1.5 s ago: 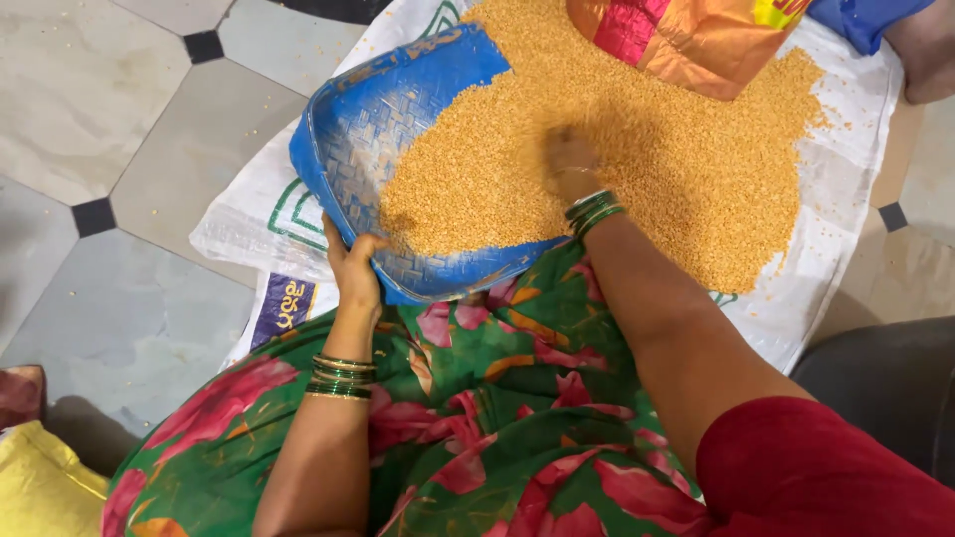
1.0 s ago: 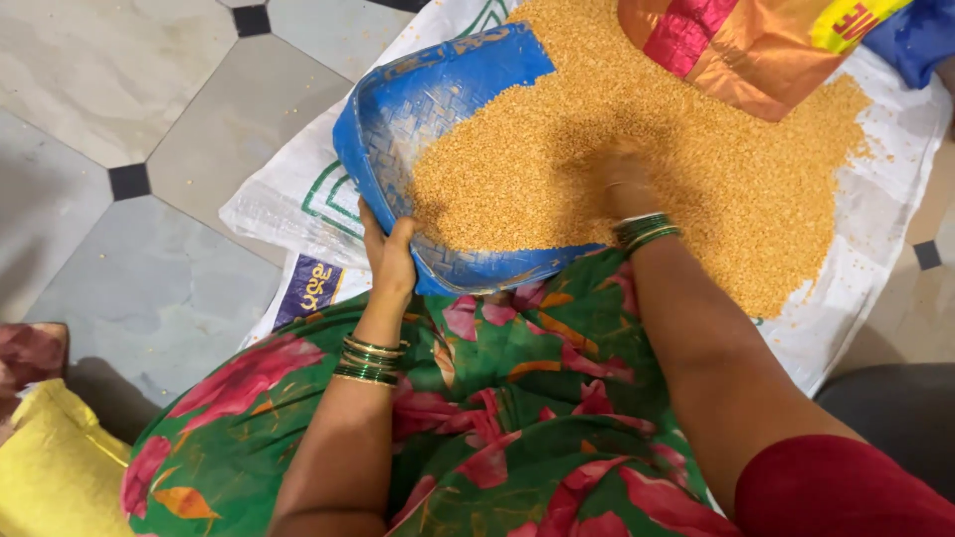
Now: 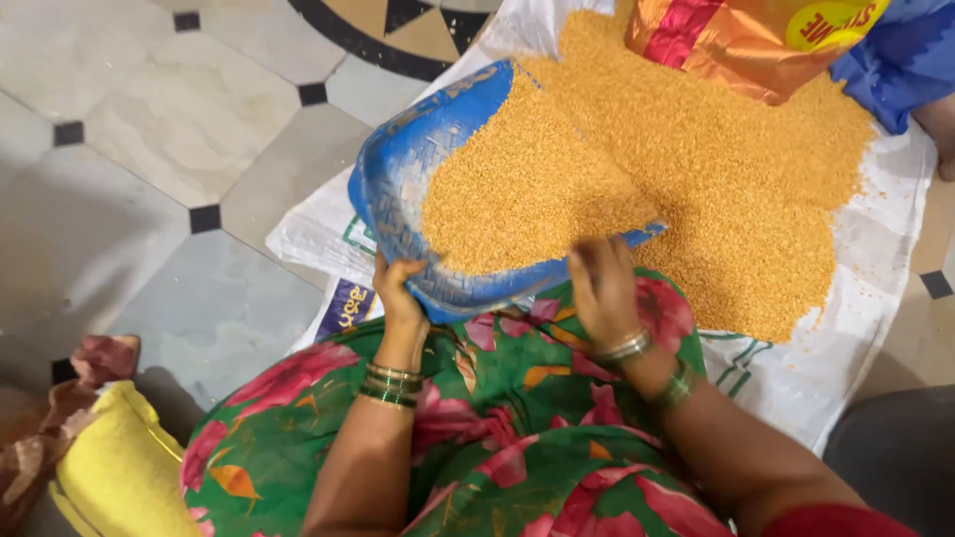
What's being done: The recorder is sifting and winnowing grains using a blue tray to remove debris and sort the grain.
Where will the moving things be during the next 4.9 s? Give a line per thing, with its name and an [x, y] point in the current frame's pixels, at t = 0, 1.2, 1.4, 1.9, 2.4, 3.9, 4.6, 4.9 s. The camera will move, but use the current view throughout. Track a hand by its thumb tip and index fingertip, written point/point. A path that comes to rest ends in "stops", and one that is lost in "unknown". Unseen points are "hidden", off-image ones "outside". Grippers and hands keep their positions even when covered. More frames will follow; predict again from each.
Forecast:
blue winnowing tray: [485, 194] [488, 220] [455, 259] [482, 251] [468, 256] [469, 257] stops
left hand: [412, 266]/[398, 230] [300, 272]/[341, 245] [320, 276]/[334, 256] [370, 278]/[367, 254] [361, 273]/[362, 257] [373, 275]/[372, 255] [376, 271]/[374, 249] [380, 271]/[379, 251]
right hand: [567, 258]/[574, 246] [622, 272]/[605, 235] [594, 275]/[582, 265] [511, 369]/[474, 366] [525, 224]/[501, 220] [503, 212]/[503, 215] [468, 221]/[474, 213] [471, 221]/[478, 218]

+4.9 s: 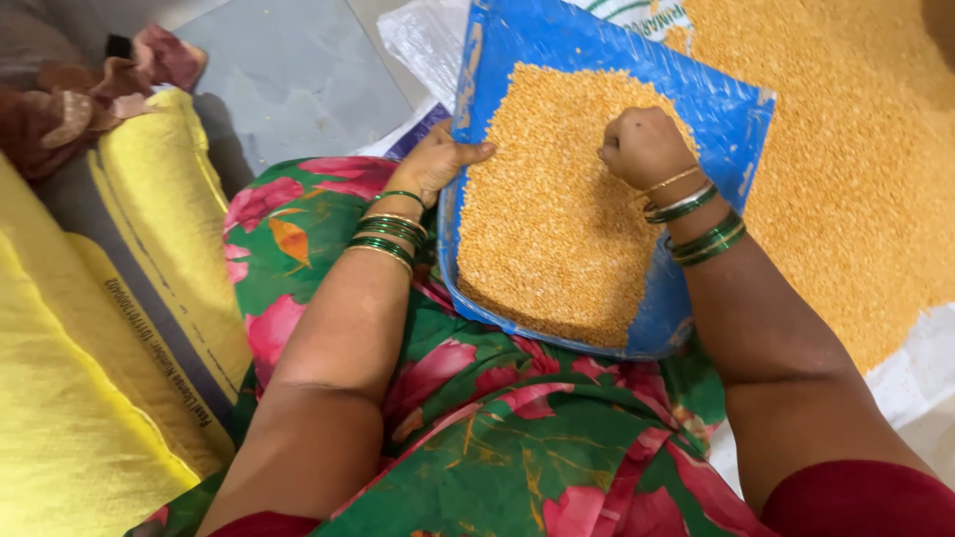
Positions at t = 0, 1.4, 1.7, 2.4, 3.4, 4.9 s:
right hand: [602, 148]/[610, 149] [507, 244]/[478, 207] [603, 158]/[592, 101] [571, 222]/[535, 182] [585, 329]/[546, 320] [622, 187]/[618, 171]

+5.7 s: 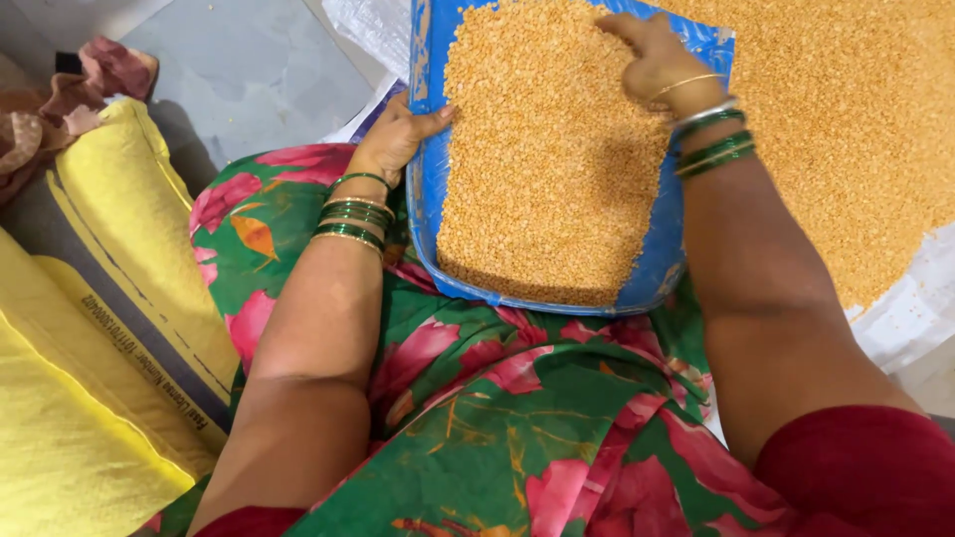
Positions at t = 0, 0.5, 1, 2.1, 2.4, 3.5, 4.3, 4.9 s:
blue winnowing tray: [561, 146] [564, 144] [556, 140] outside outside outside outside outside
left hand: [452, 112]/[454, 95] [449, 110]/[450, 91] [422, 147]/[429, 122] outside/[333, 16] outside outside outside/[333, 6] outside
right hand: [639, 78]/[599, 26] [668, 158]/[633, 147] [703, 162]/[683, 181] outside/[613, 50] [735, 11]/[692, 82] outside/[668, 50] [704, 12]/[667, 70] [724, 22]/[686, 18]

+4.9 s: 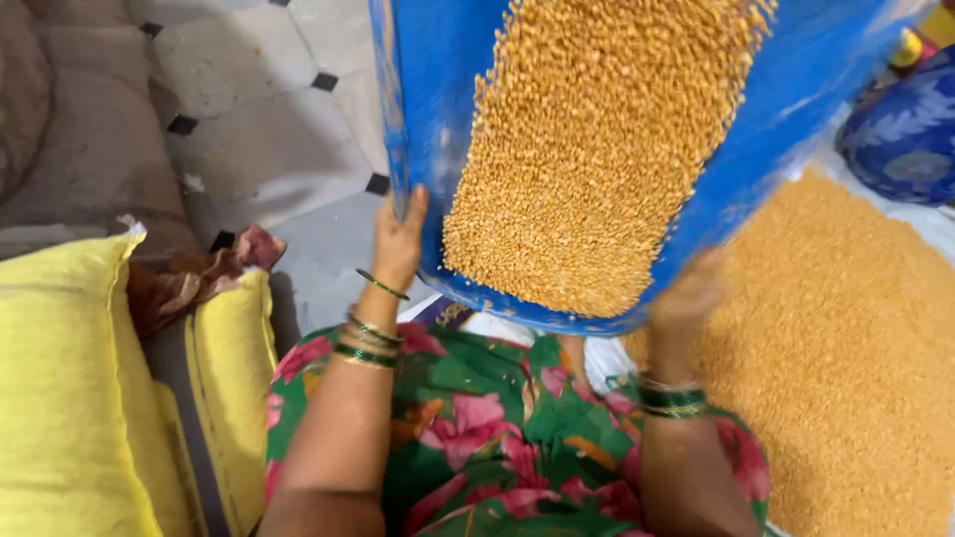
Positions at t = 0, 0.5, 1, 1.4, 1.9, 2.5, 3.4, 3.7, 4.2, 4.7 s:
blue winnowing tray: [604, 119] [621, 144] [588, 154] [545, 228] [559, 193] [575, 195] [574, 206] [603, 143] [623, 165] [606, 166]
left hand: [424, 190]/[430, 200] [445, 177]/[443, 179] [445, 175]/[433, 170] [446, 220]/[445, 235] [443, 222]/[455, 230] [451, 214]/[456, 216] [461, 207]/[461, 217] [453, 202]/[461, 200] [454, 203]/[462, 202] [464, 190]/[440, 187]
right hand: [717, 247]/[691, 240] [741, 239]/[711, 277] [712, 228]/[692, 245] [658, 249]/[652, 283] [685, 257]/[663, 278] [690, 259]/[674, 283] [692, 258]/[684, 277] [705, 276]/[698, 271] [743, 268]/[716, 277] [748, 241]/[722, 275]

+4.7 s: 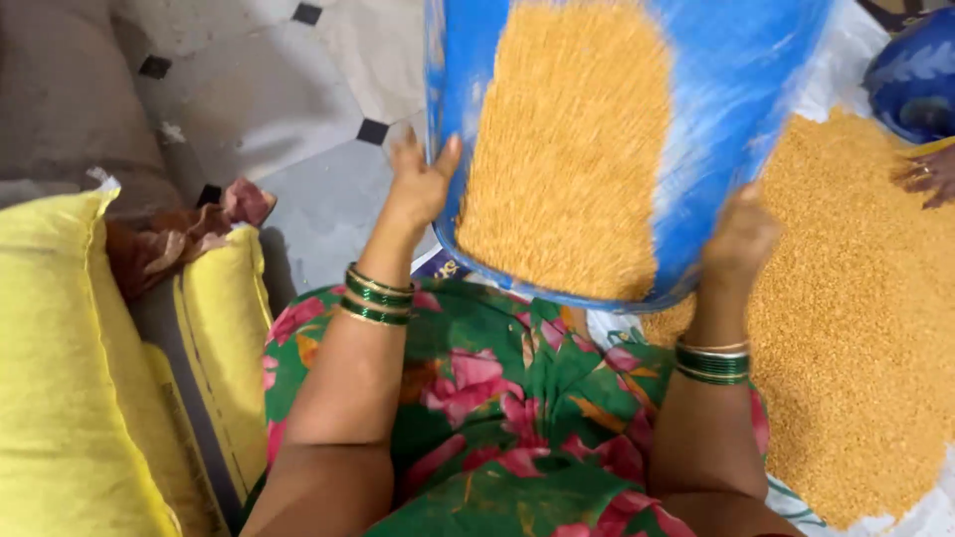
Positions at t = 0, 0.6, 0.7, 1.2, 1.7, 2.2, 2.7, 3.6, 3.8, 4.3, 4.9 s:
blue winnowing tray: [600, 119] [600, 119] [635, 109] [577, 159] [557, 206] [562, 199] [600, 125] [654, 218] [793, 231] outside outside
left hand: [453, 148]/[429, 147] [459, 134]/[462, 141] [461, 121]/[468, 120] [451, 168]/[448, 173] [458, 200]/[459, 210] [460, 192]/[465, 197] [454, 175]/[462, 179] [511, 173]/[542, 168] [606, 145]/[622, 110] [607, 248]/[608, 222] [628, 268]/[629, 239]
right hand: [744, 195]/[717, 230] [742, 185]/[722, 226] [792, 188]/[751, 221] [718, 204]/[700, 245] [679, 225]/[667, 260] [687, 230]/[681, 265] [732, 223]/[704, 254] [720, 343]/[727, 307] [820, 378]/[839, 355] outside outside

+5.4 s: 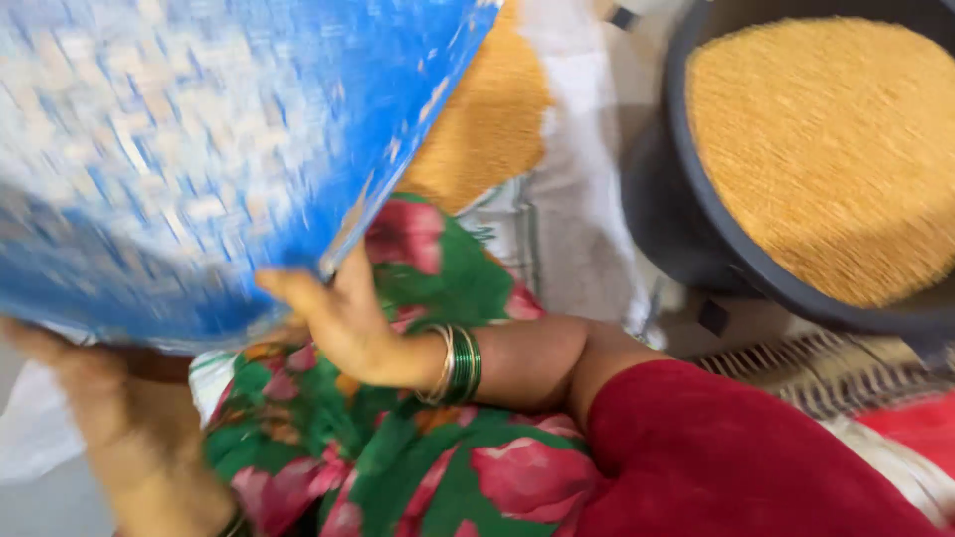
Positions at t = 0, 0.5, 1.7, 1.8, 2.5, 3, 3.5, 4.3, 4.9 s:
blue winnowing tray: [209, 149] [119, 296] [168, 270] [166, 272] [178, 263] [209, 245] [228, 217] [335, 195] [393, 153]
left hand: [128, 348]/[25, 290] [75, 427]/outside [136, 374]/[35, 355] [137, 373]/[36, 352] [143, 364]/[48, 349] [178, 344]/[115, 330] [223, 317]/[167, 324] [268, 359]/[259, 354] [377, 303]/[380, 293]
right hand: [291, 266]/[309, 223] [406, 96]/[421, 95] [271, 124]/[289, 125] [256, 86]/[271, 78] [310, 104]/[326, 95] [292, 224]/[291, 207] [313, 259]/[306, 265] [416, 222]/[389, 185] [468, 191]/[446, 143]

